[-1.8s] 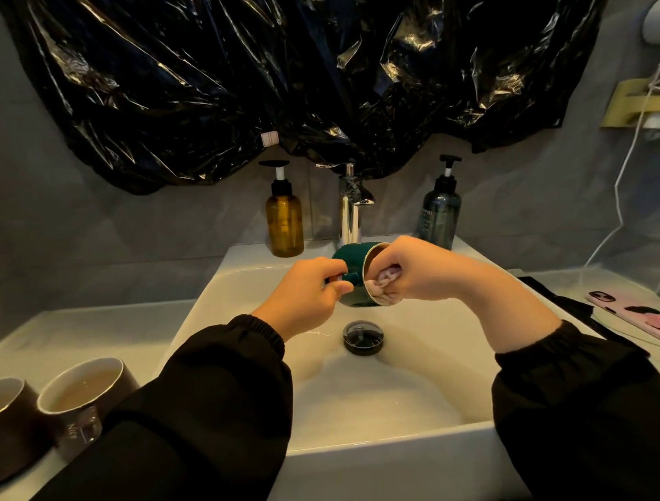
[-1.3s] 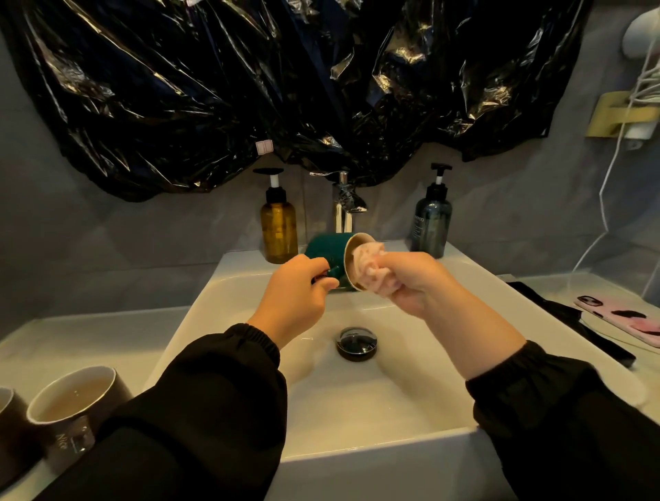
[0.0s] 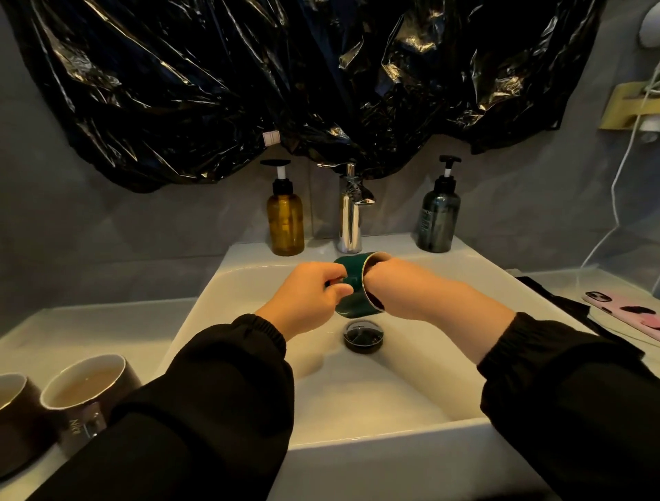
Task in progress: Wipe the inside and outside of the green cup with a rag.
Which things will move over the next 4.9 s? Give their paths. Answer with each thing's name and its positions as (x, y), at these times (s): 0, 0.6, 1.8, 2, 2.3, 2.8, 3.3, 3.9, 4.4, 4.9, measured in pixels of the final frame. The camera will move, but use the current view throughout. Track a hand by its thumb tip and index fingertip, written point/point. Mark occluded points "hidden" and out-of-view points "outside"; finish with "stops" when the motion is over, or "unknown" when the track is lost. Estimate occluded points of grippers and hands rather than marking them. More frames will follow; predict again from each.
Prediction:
dark green mug: (359, 283) (357, 269) (353, 269) (357, 278) (362, 285) (352, 267) (328, 257) (319, 257) (314, 238) (326, 227)
pink patterned rag: (380, 255) (382, 272) (413, 231) (352, 226) (355, 243) (373, 231) (380, 237) (360, 229) (384, 252) (381, 265)
left hand: (349, 280)/(350, 293) (355, 278)/(350, 284) (344, 253)/(335, 252) (354, 262)/(341, 246) (361, 267)/(346, 248) (344, 245)/(335, 242) (312, 235)/(317, 251) (303, 232)/(307, 256) (301, 221)/(303, 237) (337, 233)/(303, 226)
right hand: (374, 289)/(367, 287) (371, 239)/(350, 255) (423, 201)/(404, 217) (356, 236)/(342, 230) (358, 253)/(346, 239) (377, 236)/(359, 226) (374, 228)/(370, 214) (361, 242)/(349, 232) (383, 235)/(375, 234) (361, 233)/(361, 239)

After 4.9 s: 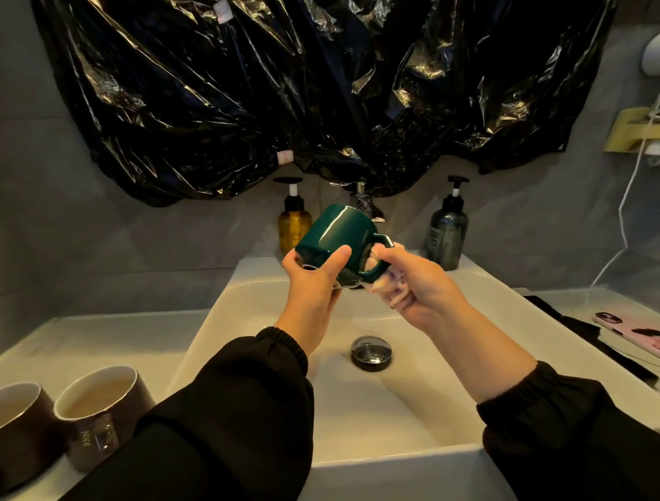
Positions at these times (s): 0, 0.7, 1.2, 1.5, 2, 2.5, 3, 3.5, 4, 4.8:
dark green mug: (338, 245) (345, 273) (333, 272) (332, 270) (325, 259) (327, 263) (318, 270) (317, 259) (340, 270) (362, 281)
pink patterned rag: (392, 283) (405, 279) (359, 249) (364, 255) (408, 251) (382, 277) (349, 262) (368, 277) (352, 234) (412, 268)
left hand: (348, 251)/(315, 243) (342, 262)/(343, 261) (340, 255)/(324, 253) (341, 253)/(319, 245) (316, 243)/(326, 252) (313, 240)/(333, 258) (310, 242)/(332, 257) (306, 234)/(326, 249) (351, 254)/(334, 243) (347, 263)/(362, 267)
right hand: (372, 251)/(372, 257) (383, 243)/(373, 258) (361, 254)/(353, 245) (365, 256)/(359, 261) (411, 246)/(399, 226) (374, 257)/(358, 258) (345, 273)/(341, 267) (376, 259)/(361, 256) (366, 244)/(349, 233) (394, 247)/(374, 237)

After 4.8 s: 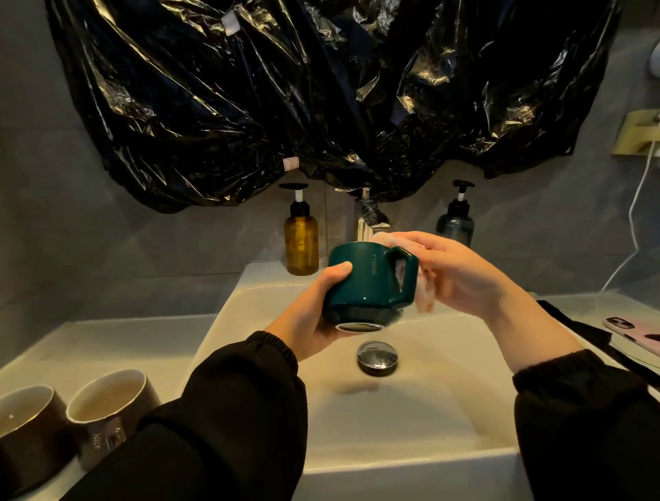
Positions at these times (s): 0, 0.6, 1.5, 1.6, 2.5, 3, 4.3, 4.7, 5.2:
dark green mug: (367, 286) (367, 305) (366, 300) (355, 302) (371, 313) (398, 336) (373, 330) (357, 302) (352, 299)
pink patterned rag: (418, 274) (416, 294) (394, 268) (358, 270) (408, 300) (439, 321) (367, 284) (388, 279) (392, 301)
left hand: (352, 269)/(367, 272) (355, 275)/(367, 287) (325, 275)/(333, 281) (322, 275)/(328, 279) (338, 273)/(341, 289) (338, 294)/(362, 280) (353, 295)/(353, 318) (327, 279)/(334, 300) (326, 276)/(332, 302)
right hand: (399, 253)/(379, 243) (395, 299)/(382, 286) (382, 262)/(374, 255) (355, 271)/(342, 268) (385, 283)/(372, 279) (406, 302)/(397, 299) (366, 280)/(349, 280) (384, 272)/(365, 260) (379, 272)/(364, 261)

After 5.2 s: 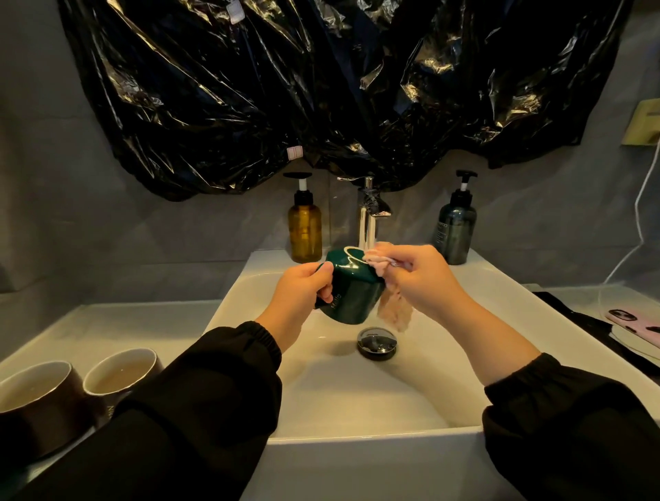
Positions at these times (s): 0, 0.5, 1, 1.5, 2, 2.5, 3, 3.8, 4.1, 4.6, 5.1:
dark green mug: (352, 285) (334, 269) (335, 279) (361, 309) (341, 281) (350, 283) (396, 289) (347, 265) (376, 288) (364, 302) (163, 262)
pink patterned rag: (391, 287) (346, 263) (344, 261) (412, 242) (355, 292) (373, 261) (418, 242) (377, 259) (395, 260) (398, 273) (257, 280)
left hand: (327, 262)/(332, 287) (304, 256)/(312, 266) (305, 262)/(312, 271) (328, 285)/(334, 293) (320, 272)/(329, 280) (327, 264)/(339, 276) (354, 257)/(346, 280) (314, 264)/(314, 271) (332, 262)/(333, 275) (345, 278)/(343, 292) (135, 252)/(139, 260)
right hand: (379, 259)/(364, 248) (357, 283)/(335, 264) (371, 290)/(329, 252) (422, 233)/(411, 239) (343, 266)/(353, 262) (356, 257)/(362, 251) (396, 233)/(383, 247) (368, 255)/(371, 238) (405, 268)/(397, 265) (386, 264)/(388, 275) (250, 282)/(254, 285)

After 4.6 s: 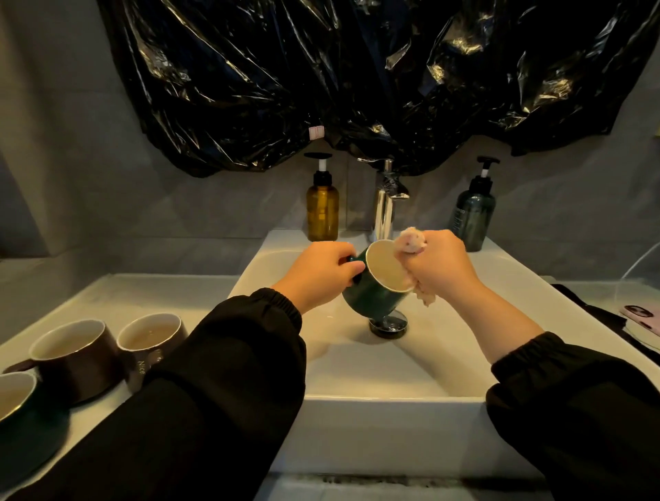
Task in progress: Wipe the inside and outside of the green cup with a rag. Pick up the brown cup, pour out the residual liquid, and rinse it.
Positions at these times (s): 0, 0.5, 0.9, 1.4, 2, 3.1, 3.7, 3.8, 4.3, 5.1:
dark green mug: (379, 279) (200, 231) (188, 276) (209, 293) (203, 293) stops
pink patterned rag: (414, 254) (278, 254) (246, 269) (249, 269) (243, 267) (215, 271) (184, 380) (172, 365) stops
light brown mug with lettering: (153, 348) (153, 348) (153, 348) (153, 348) (153, 348) (131, 355) (52, 306) (69, 305) (317, 257) (399, 258)
left hand: (362, 256)/(360, 270) (164, 222)/(169, 229) (161, 267)/(168, 269) (184, 284)/(190, 289) (172, 264)/(169, 266) (116, 348)/(140, 351) (10, 296)/(50, 307) (38, 288)/(70, 312) (284, 253)/(284, 277) (373, 279)/(375, 267)
right hand: (402, 245)/(403, 256) (270, 256)/(274, 259) (250, 274)/(249, 281) (241, 273)/(246, 275) (235, 269)/(240, 268) (193, 277)/(202, 273) (155, 361)/(179, 328) (169, 319)/(182, 309) (367, 215)/(347, 269) (397, 247)/(404, 244)

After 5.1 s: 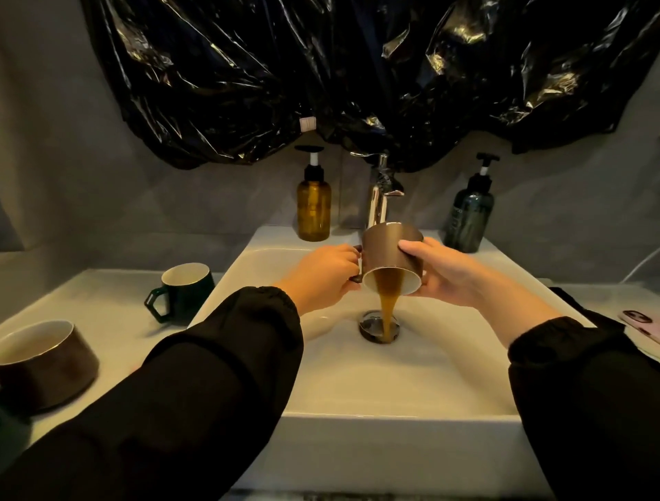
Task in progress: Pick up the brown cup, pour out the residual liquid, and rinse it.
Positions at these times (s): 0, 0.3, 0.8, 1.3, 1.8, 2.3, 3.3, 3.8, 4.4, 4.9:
light brown mug with lettering: (392, 258) (388, 245) (396, 254) (379, 244) (361, 223) (364, 235) (369, 252) (385, 259) (384, 258) (379, 257)
chrome faucet lever: (372, 156) (372, 156) (372, 156) (372, 156) (370, 156) (371, 147) (371, 142) (378, 145) stops
left hand: (364, 281)/(367, 268) (353, 280)/(354, 268) (361, 282)/(360, 274) (345, 224)/(349, 244) (330, 206)/(337, 217) (331, 215)/(340, 226) (337, 228)/(345, 237) (350, 246)/(357, 248) (353, 242)/(354, 249) (355, 255)/(362, 260)
right hand: (390, 247)/(398, 244) (390, 254)/(397, 225) (402, 233)/(398, 244) (412, 220)/(403, 269) (360, 155)/(363, 140) (359, 141)/(370, 147) (364, 132)/(374, 139) (430, 212)/(431, 228) (374, 248)/(403, 234) (360, 254)/(398, 216)

